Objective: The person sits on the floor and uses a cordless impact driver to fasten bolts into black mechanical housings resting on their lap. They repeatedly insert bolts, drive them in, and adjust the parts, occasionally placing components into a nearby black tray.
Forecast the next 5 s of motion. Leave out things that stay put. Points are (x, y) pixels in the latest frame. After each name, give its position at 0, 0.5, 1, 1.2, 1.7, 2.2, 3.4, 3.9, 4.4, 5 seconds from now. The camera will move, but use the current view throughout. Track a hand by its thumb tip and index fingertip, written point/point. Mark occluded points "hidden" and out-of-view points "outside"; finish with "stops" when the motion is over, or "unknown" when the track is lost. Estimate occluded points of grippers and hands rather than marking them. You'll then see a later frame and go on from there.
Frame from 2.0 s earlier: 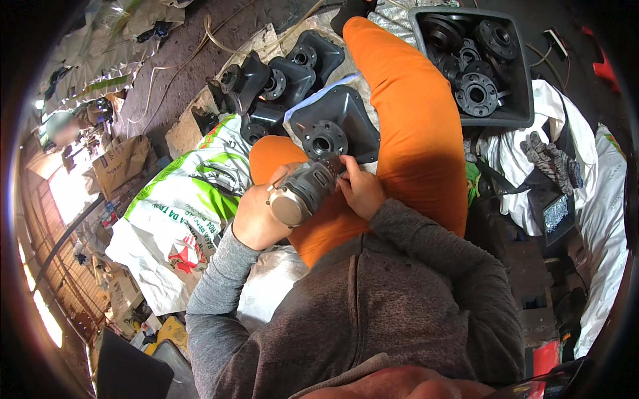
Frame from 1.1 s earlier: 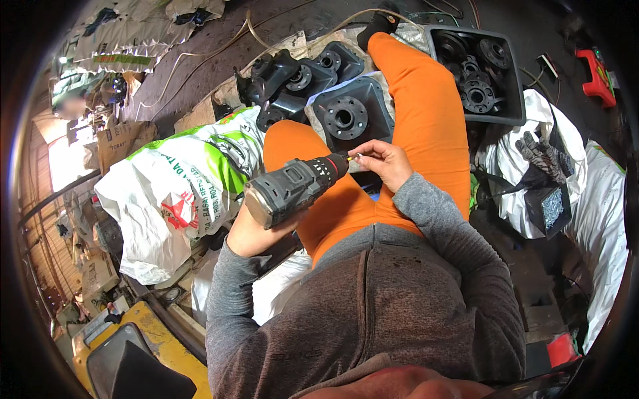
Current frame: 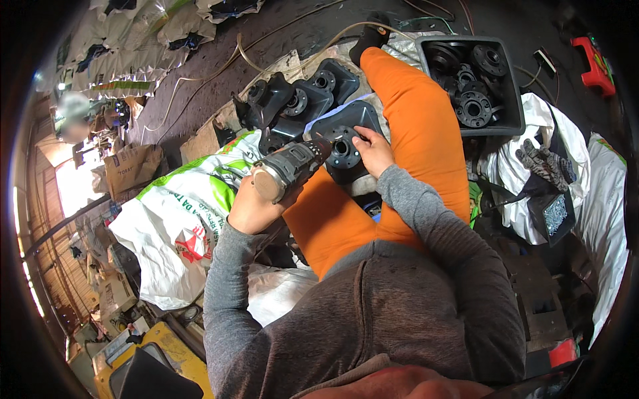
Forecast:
grey cordless drill: (290, 167) (301, 157) (308, 161) (310, 150) (345, 249) (332, 245) stops
black horn housing with flange: (344, 140) (347, 137) (350, 139) (346, 136) (305, 106) (268, 235) hidden hidden hidden hidden
black square horn housing: hidden hidden hidden hidden hidden hidden (129, 230) (354, 144) stops
round black flange with holes: hidden hidden hidden hidden hidden hidden hidden hidden (351, 168) (338, 157)
left hand: (293, 191)/(294, 172) (299, 178)/(299, 155) (303, 178)/(302, 157) (309, 175)/(303, 146) (324, 265)/(320, 236) (138, 257)/(131, 253) (184, 173)/(179, 168) (320, 134)/(306, 126) (321, 200)/(320, 180) (321, 162)/(324, 159)
right hand: (354, 141)/(357, 128) (353, 146)/(351, 135) (355, 147)/(352, 135) (355, 142)/(353, 131) (310, 106)/(304, 92) (284, 226)/(275, 231) (479, 209)/(488, 202) (483, 227)/(489, 224) (381, 173)/(368, 171) (380, 142)/(375, 122)

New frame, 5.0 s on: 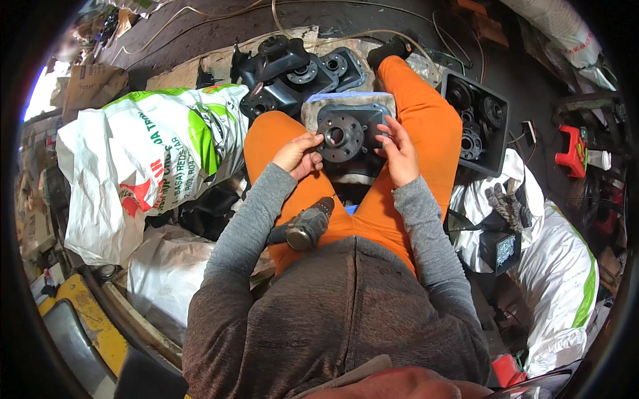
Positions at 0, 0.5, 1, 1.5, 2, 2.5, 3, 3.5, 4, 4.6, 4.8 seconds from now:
grey cordless drill: (306, 225) (306, 225) (306, 225) (306, 225) (306, 219) (289, 133) (299, 133) (304, 124) (300, 135) stops
left hand: (320, 135)/(321, 134) (326, 133)/(328, 132) (328, 133)/(329, 136) (336, 138)/(335, 142) (296, 230)/(305, 194) (288, 163)/(287, 139) (290, 156)/(290, 132) (294, 146)/(298, 127) (287, 151)/(294, 127) (287, 147)/(296, 125) (292, 151)/(300, 130)
right hand: (384, 139)/(384, 119) (363, 130)/(362, 121) (358, 128)/(358, 120) (360, 128)/(365, 124) (358, 133)/(367, 130) (355, 133)/(364, 131) (355, 133)/(364, 131) (354, 135)/(363, 133) (355, 132)/(367, 122) (333, 151)/(350, 115) (334, 151)/(349, 116)

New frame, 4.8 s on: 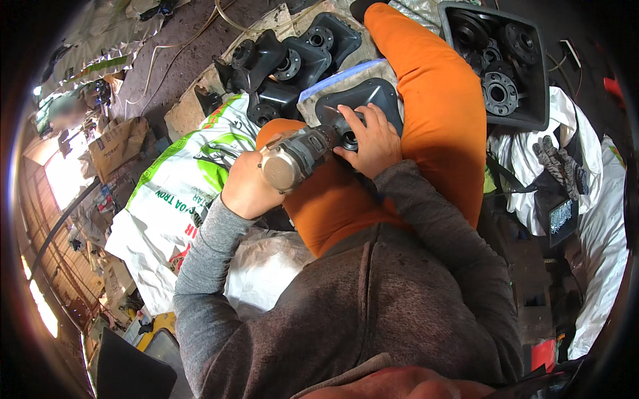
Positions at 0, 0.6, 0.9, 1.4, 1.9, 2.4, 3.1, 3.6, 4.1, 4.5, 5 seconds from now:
grey cordless drill: (297, 158) (274, 193) (285, 211) (288, 211) (300, 216) (320, 226) (324, 220) (315, 212) (317, 205) (317, 216) (324, 220)
left hand: (286, 184)/(286, 158) (284, 216)/(277, 188) (300, 225)/(292, 203) (305, 228)/(290, 201) (311, 231)/(313, 214) (329, 241)/(318, 213) (328, 235)/(318, 209) (313, 234)/(316, 216) (308, 235)/(312, 202) (318, 232)/(318, 207) (331, 239)/(314, 203)
right hand: (341, 149)/(341, 108) (346, 145)/(351, 88) (493, 87)/(496, 69) (484, 75)/(486, 58) (586, 171)/(588, 175) (353, 146)/(347, 85) (347, 148)/(352, 93) (467, 138)/(485, 109) (554, 195)/(564, 191) (570, 197)/(572, 193) (579, 208)/(578, 202)

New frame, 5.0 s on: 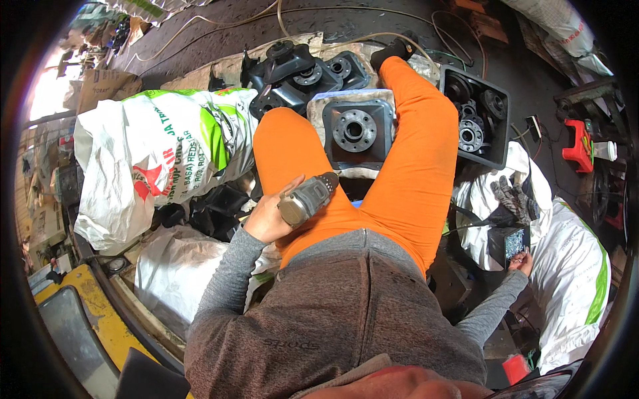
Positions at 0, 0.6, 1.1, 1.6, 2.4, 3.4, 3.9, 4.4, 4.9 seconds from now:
grey cordless drill: (306, 199) (288, 191) (275, 196) (282, 189) (279, 168) (322, 150) (343, 139) (350, 148) (342, 149)
left hand: (307, 219)/(302, 179) (292, 215)/(292, 186) (280, 226)/(278, 204) (283, 218)/(288, 192) (277, 191)/(285, 160) (311, 170)/(326, 138) (319, 150)/(335, 131) (332, 157)/(351, 124) (327, 160)/(346, 132)
right hand: (529, 251)/(527, 247) (522, 225)/(524, 214) (369, 164)/(357, 161) (363, 166)/(352, 171) (357, 153)/(354, 160) (355, 155)/(348, 158) (353, 153)/(344, 154) (345, 158)/(338, 159) (345, 155)/(341, 158)

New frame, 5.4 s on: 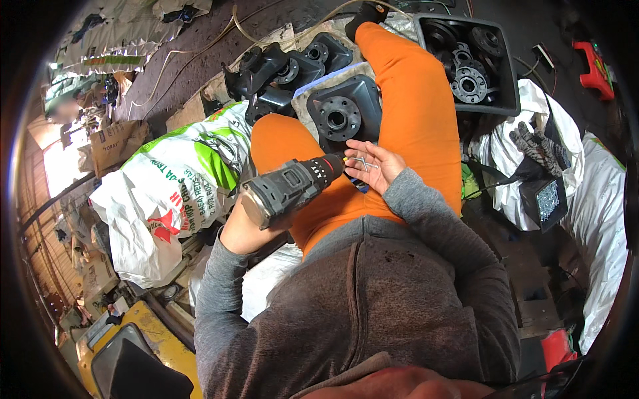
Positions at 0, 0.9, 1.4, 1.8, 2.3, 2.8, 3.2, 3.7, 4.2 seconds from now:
grey cordless drill: (290, 188) (287, 193) (288, 199) (277, 170) (295, 159) (298, 156) (279, 176) (291, 202) (287, 197)
left hand: (289, 218)/(291, 186) (289, 217)/(291, 181) (288, 218)/(290, 184) (276, 195)/(278, 163) (292, 178)/(293, 142) (293, 177)/(298, 142) (282, 200)/(282, 171) (298, 225)/(296, 192) (288, 230)/(289, 200)
right hand: (366, 143)/(350, 143) (355, 138)/(354, 140) (348, 140)/(341, 144) (347, 140)/(343, 149) (344, 141)/(340, 150) (343, 143)/(342, 151) (357, 143)/(348, 149) (359, 150)/(353, 147) (359, 150)/(349, 158)

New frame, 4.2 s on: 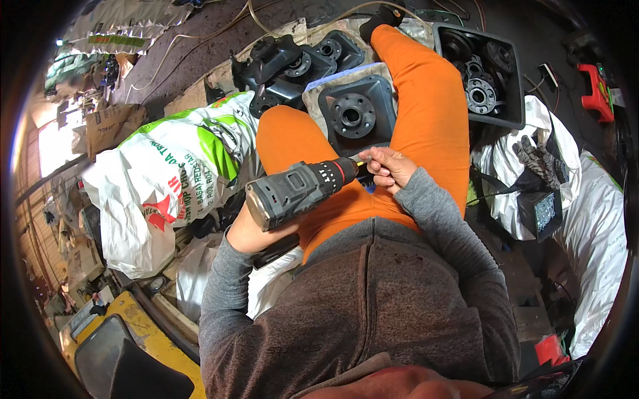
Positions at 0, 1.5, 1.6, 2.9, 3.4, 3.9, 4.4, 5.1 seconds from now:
grey cordless drill: (298, 191) (316, 118) (316, 119) (281, 142) (287, 136) (299, 135) (302, 128) (297, 119)
round black flange with holes: (352, 116) (347, 120) (348, 118) (351, 119) (349, 126) (349, 131) (351, 132) (347, 124)
left hand: (297, 225)/(300, 194) (301, 141)/(305, 116) (303, 138)/(310, 113) (276, 174)/(280, 146) (279, 153)/(279, 140) (287, 139)/(297, 113) (289, 138)/(297, 113) (286, 139)/(299, 93)
right hand: (371, 149)/(360, 157) (361, 111)/(358, 122) (360, 112)/(358, 123) (325, 86)/(340, 85) (326, 102)/(336, 102) (334, 100)/(334, 98) (337, 99)/(336, 91) (325, 98)/(341, 98)

